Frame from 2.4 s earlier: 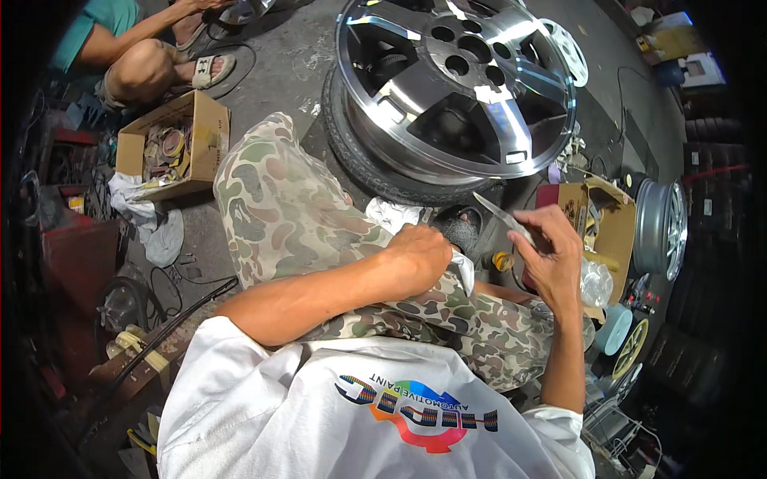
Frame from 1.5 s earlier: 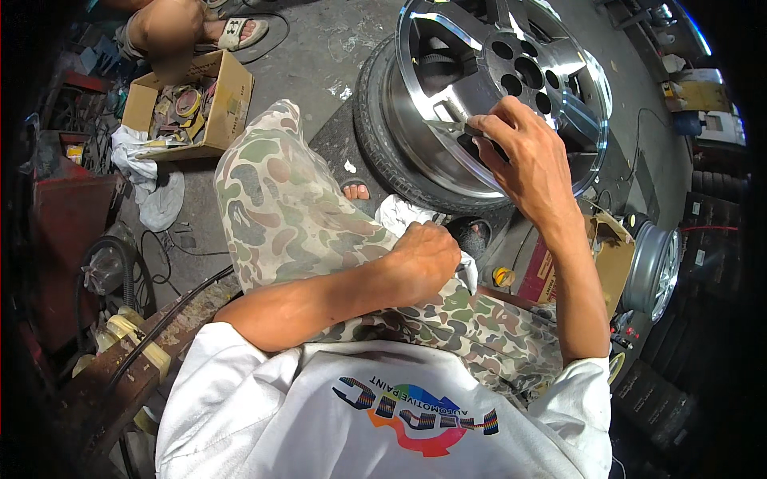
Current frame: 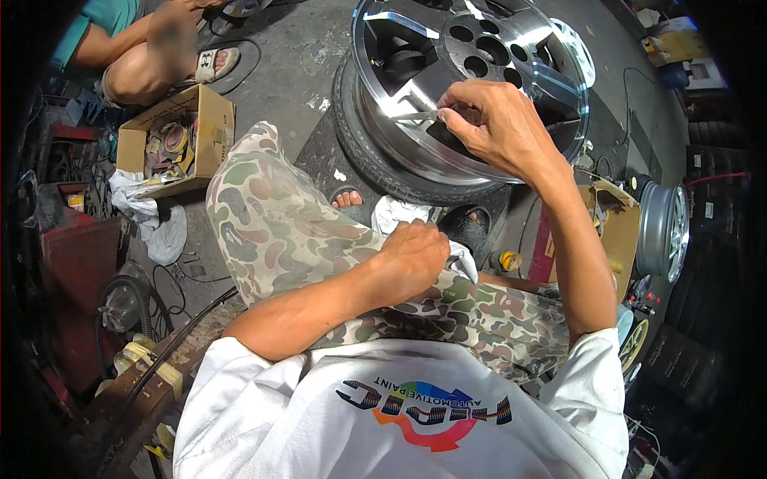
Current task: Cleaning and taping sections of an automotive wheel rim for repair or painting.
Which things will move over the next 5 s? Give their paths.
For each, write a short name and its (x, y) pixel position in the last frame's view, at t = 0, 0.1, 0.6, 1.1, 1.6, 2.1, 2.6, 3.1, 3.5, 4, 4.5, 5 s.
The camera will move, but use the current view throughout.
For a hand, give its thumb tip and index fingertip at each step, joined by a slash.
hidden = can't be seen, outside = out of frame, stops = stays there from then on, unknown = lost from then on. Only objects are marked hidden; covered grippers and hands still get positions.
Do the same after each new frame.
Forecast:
thin metal scraper blade: (424, 115) (419, 117) (425, 112) (432, 101) (538, 140) (520, 233) (509, 270) (518, 271) (526, 271) (616, 189) (431, 68) (413, 54)
white wiping rag: (461, 259) (461, 259) (462, 257) (460, 243) (401, 175) (427, 262) (439, 273) (440, 272) (448, 273) (468, 268) (453, 252) (444, 243)
left hand: (434, 262)/(432, 254) (433, 262)/(430, 254) (432, 259)/(429, 252) (441, 244)/(430, 238) (401, 173)/(402, 180) (425, 274)/(419, 258) (436, 287)/(432, 271) (438, 285)/(434, 268) (444, 284)/(441, 267) (462, 282)/(454, 268) (447, 269)/(439, 257) (439, 262)/(434, 252)
right hand: (452, 114)/(455, 109) (447, 115)/(452, 109) (452, 114)/(459, 106) (462, 107)/(468, 96) (565, 159)/(562, 148) (551, 269)/(549, 262) (509, 278)/(516, 269) (520, 280)/(517, 277) (546, 284)/(538, 277) (620, 209)/(615, 203) (469, 70)/(456, 57) (450, 50)/(434, 39)

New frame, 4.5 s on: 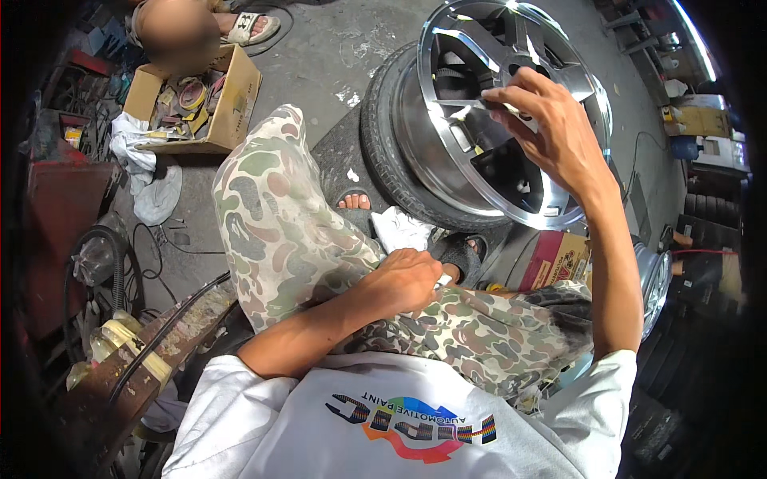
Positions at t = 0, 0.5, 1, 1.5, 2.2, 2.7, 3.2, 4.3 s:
thin metal scraper blade: (470, 103) (454, 82) (437, 75) (425, 80) (519, 166) (446, 56) stops
white wiping rag: (442, 280) (437, 270) (439, 275) (438, 276) (418, 201) (430, 234) stops
left hand: (433, 296)/(428, 282) (428, 288)/(425, 278) (427, 293)/(422, 284) (420, 295)/(416, 287) (443, 231)/(427, 231) (449, 272)/(439, 264) (442, 275)/(435, 265) (439, 279)/(432, 267)
right hand: (506, 115)/(497, 98) (491, 89)/(480, 73) (469, 71)/(470, 68) (451, 68)/(459, 67) (543, 183)/(542, 168) (473, 69)/(470, 53) (473, 62)/(462, 45) (471, 51)/(470, 45)

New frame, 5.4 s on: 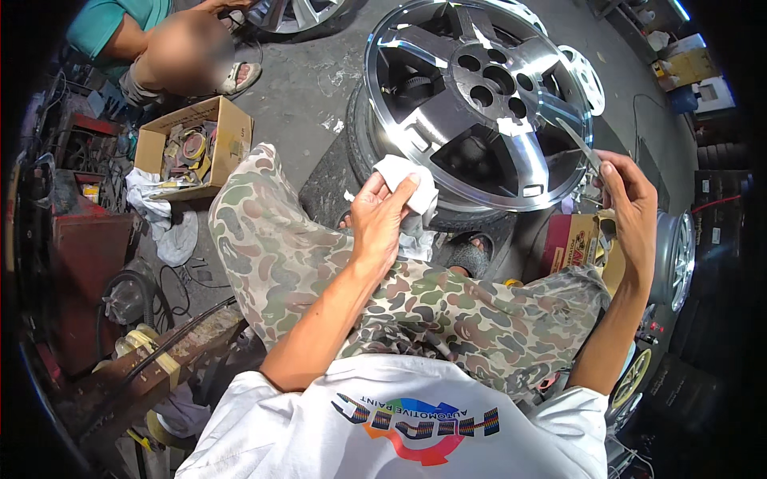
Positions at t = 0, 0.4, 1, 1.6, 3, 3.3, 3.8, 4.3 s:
thin metal scraper blade: (582, 146) (582, 166) (586, 170) (581, 175) (518, 123) (413, 50) (399, 54) (487, 20)
white wiping rag: (410, 186) (399, 174) (364, 158) (377, 140) (358, 83) (374, 122) (400, 162) (366, 79)
left hand: (412, 178)/(408, 165) (396, 154)/(390, 149) (337, 136)/(341, 133) (379, 128)/(372, 125) (361, 64)/(360, 67) (372, 105)/(372, 109) (401, 142)/(402, 144) (365, 59)/(366, 62)
right hand: (603, 165)/(592, 156) (604, 187)/(596, 178) (604, 187)/(595, 179) (601, 193)/(593, 185) (481, 125)/(507, 144) (408, 79)/(421, 79) (389, 88)/(405, 83) (482, 76)/(514, 73)

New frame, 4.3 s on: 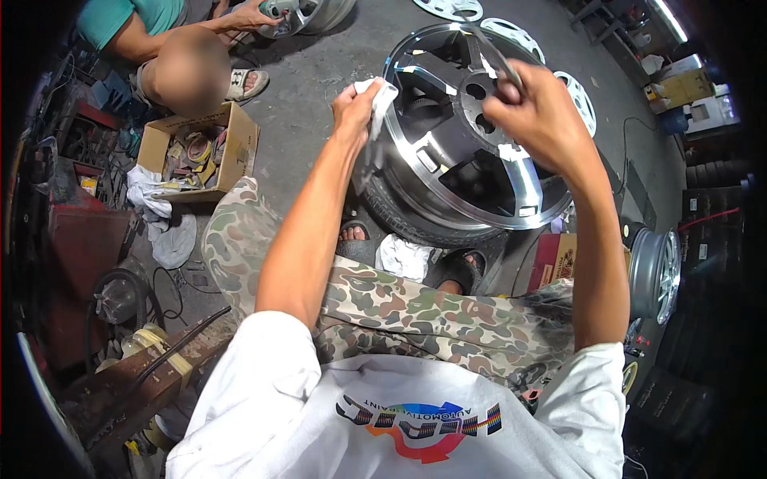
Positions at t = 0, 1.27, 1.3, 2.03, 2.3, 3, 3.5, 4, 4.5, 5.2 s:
thin metal scraper blade: (500, 60) (523, 286) (521, 291) (500, 301) (507, 308) (594, 247) (457, 138) (432, 115) (433, 119) (421, 94)
white wiping rag: (378, 101) (369, 154) (373, 160) (440, 245) (434, 241) (422, 219) (408, 201) stops
left hand: (378, 81)/(378, 84) (360, 126)/(363, 126) (363, 134)/(366, 134) (435, 225)/(443, 223) (423, 231)/(435, 217) (414, 205)/(426, 193) (385, 190)/(396, 181) (384, 190)/(393, 185) (392, 190)/(406, 184) (395, 192)/(408, 183)
right hand: (492, 110)/(519, 109) (526, 290)/(527, 288) (526, 298)/(527, 295) (505, 310)/(506, 308) (514, 322)/(512, 319) (597, 261)/(597, 252) (485, 146)/(482, 128) (458, 116)/(451, 101) (461, 118)/(449, 101) (442, 88)/(442, 79)

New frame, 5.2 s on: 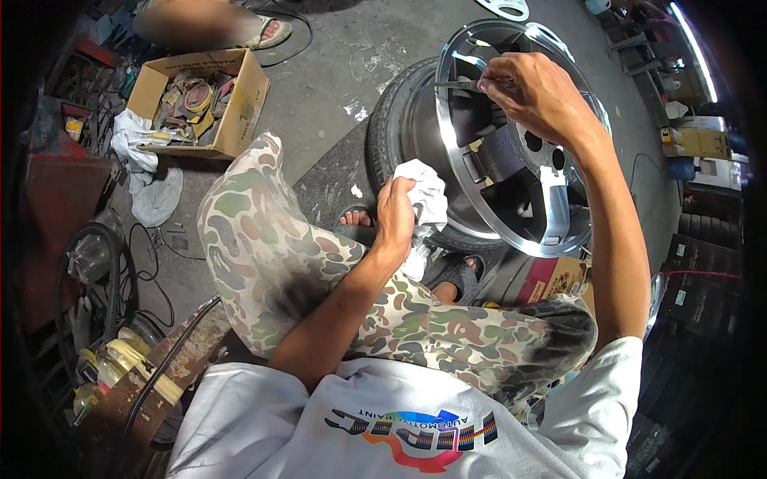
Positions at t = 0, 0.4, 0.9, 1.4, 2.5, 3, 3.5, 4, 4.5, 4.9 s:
thin metal scraper blade: (464, 85) (462, 84) (465, 85) (456, 84) (468, 115) (458, 117) (460, 111) (459, 90) (453, 77) (453, 78)
right hand: (490, 85)/(490, 74) (488, 82)/(487, 73) (485, 85)/(481, 71) (484, 79)/(476, 63) (494, 124)/(488, 102) (487, 114)/(486, 107) (491, 110)/(490, 105) (483, 86)/(485, 79) (476, 66)/(478, 59) (477, 68)/(477, 59)

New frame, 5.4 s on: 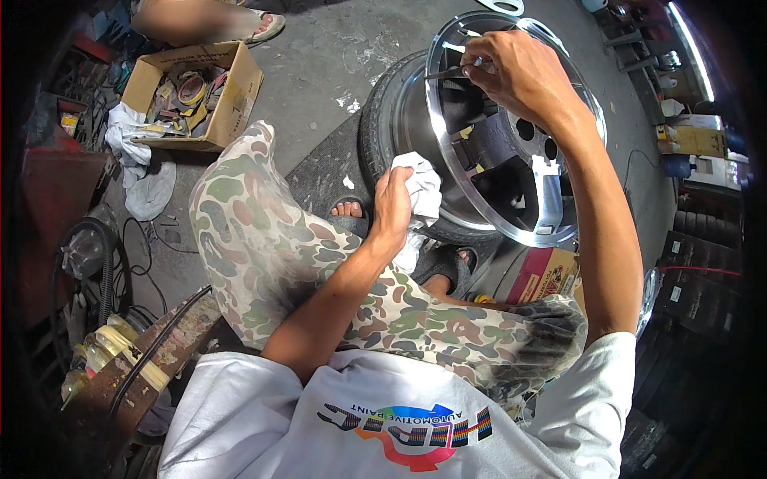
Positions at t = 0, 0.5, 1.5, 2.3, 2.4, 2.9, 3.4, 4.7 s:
thin metal scraper blade: (453, 73) (450, 84) (446, 96) (450, 105) (455, 112) (431, 163) (424, 188) (455, 262)
white wiping rag: (419, 187) (420, 187) (422, 187) (418, 183) (414, 182) (387, 158) (390, 156) (385, 69)
left hand: (407, 170)/(423, 166) (407, 171)/(422, 166) (407, 170)/(420, 169) (402, 166)/(419, 161) (399, 162)/(419, 158) (348, 150)/(382, 132) (393, 147)/(393, 137) (372, 39)/(375, 47)
right hand: (479, 68)/(475, 56) (479, 74)/(476, 65) (477, 81)/(475, 72) (481, 99)/(478, 89) (485, 112)/(485, 103) (452, 190)/(445, 161) (455, 235)/(445, 194) (477, 290)/(473, 267)

